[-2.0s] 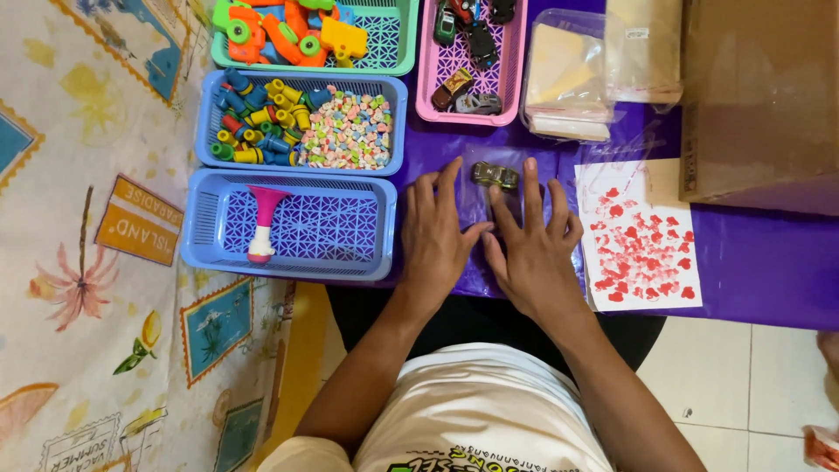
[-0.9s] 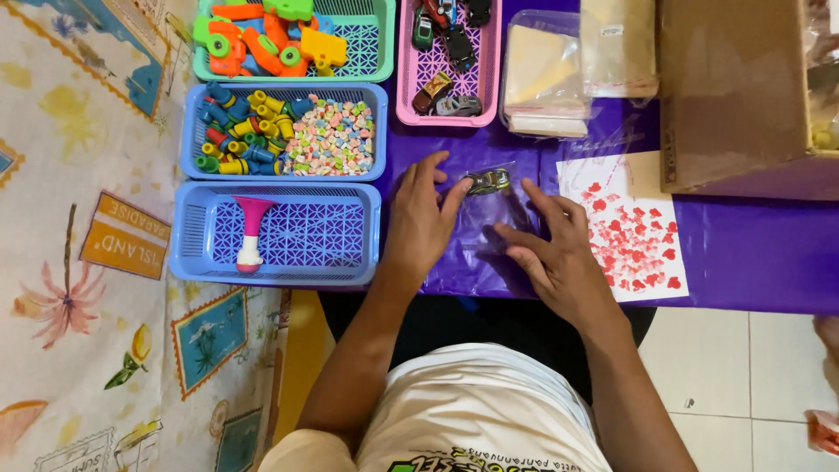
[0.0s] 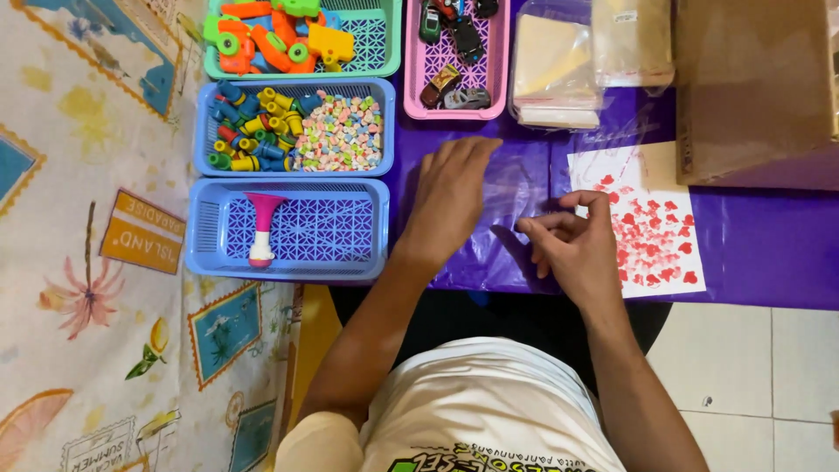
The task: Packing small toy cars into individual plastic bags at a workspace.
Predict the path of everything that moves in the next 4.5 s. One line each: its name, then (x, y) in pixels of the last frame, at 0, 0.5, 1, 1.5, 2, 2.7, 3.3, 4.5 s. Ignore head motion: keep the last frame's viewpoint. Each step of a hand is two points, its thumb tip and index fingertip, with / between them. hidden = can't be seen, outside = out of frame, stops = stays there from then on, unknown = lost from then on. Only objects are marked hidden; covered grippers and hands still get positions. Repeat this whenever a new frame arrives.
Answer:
dark green toy car: (491, 196) (491, 215) (495, 237) (494, 229) (492, 223) (504, 233) (509, 257) (495, 256)
small clear plastic bag: (507, 194) (507, 201) (501, 217) (494, 203) (490, 196) (498, 201) (509, 229) (502, 236)
left hand: (483, 172)/(500, 151) (495, 181)/(501, 168) (475, 205)/(485, 196) (454, 195)/(464, 189) (449, 194)/(458, 187) (464, 202)/(474, 196) (477, 222)/(486, 214) (488, 211)/(484, 191)
right hand: (526, 221)/(562, 203) (550, 201)/(588, 173) (533, 211)/(533, 206) (536, 222)/(534, 209) (533, 226)/(534, 227) (547, 217)/(542, 219) (552, 212)/(552, 194) (544, 228)/(547, 224)

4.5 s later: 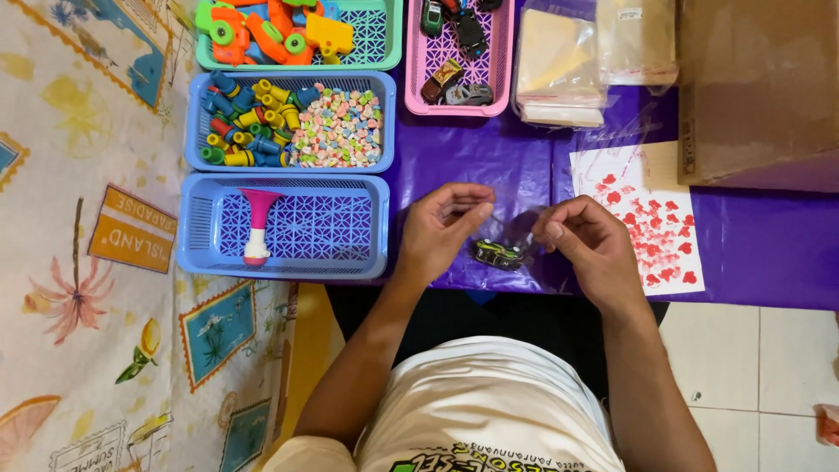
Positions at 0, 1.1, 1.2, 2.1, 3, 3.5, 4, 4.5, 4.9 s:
dark green toy car: (498, 253) (496, 244) (500, 244) (469, 252) (487, 228) (488, 231) (494, 239) (500, 245) (511, 253)
small clear plastic bag: (505, 233) (499, 235) (502, 237) (493, 247) (487, 210) (488, 212) (494, 220) (500, 224) (509, 232)
left hand: (491, 208)/(487, 188) (495, 223)/(499, 211) (499, 224)/(505, 213) (500, 231)/(507, 224) (459, 194)/(462, 185) (460, 195)/(463, 187) (468, 198)/(472, 191) (469, 200)/(473, 192) (473, 203)/(477, 195)
right hand: (548, 225)/(550, 221) (507, 217)/(502, 209) (509, 218)/(504, 210) (516, 221)/(513, 220) (658, 136)/(653, 144) (653, 147)/(651, 109) (648, 157)/(654, 124) (617, 177)/(621, 151) (538, 207)/(540, 182)

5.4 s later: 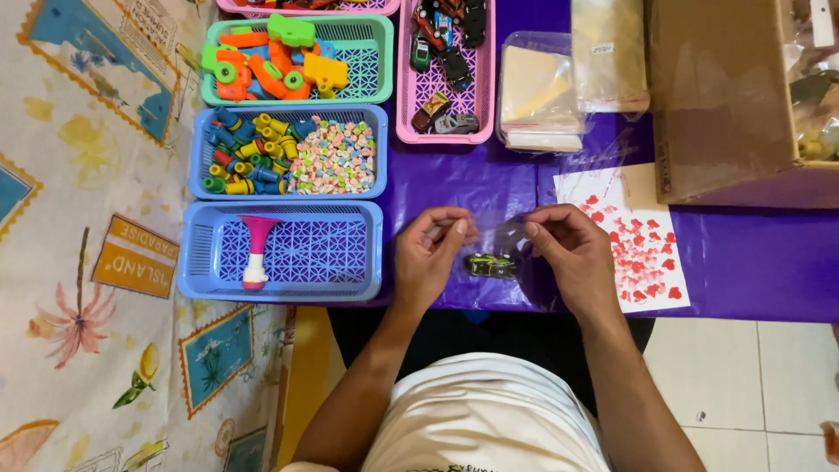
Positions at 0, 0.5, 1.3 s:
left hand: (465, 224)/(464, 212) (468, 221)/(457, 195) (463, 218)/(451, 192)

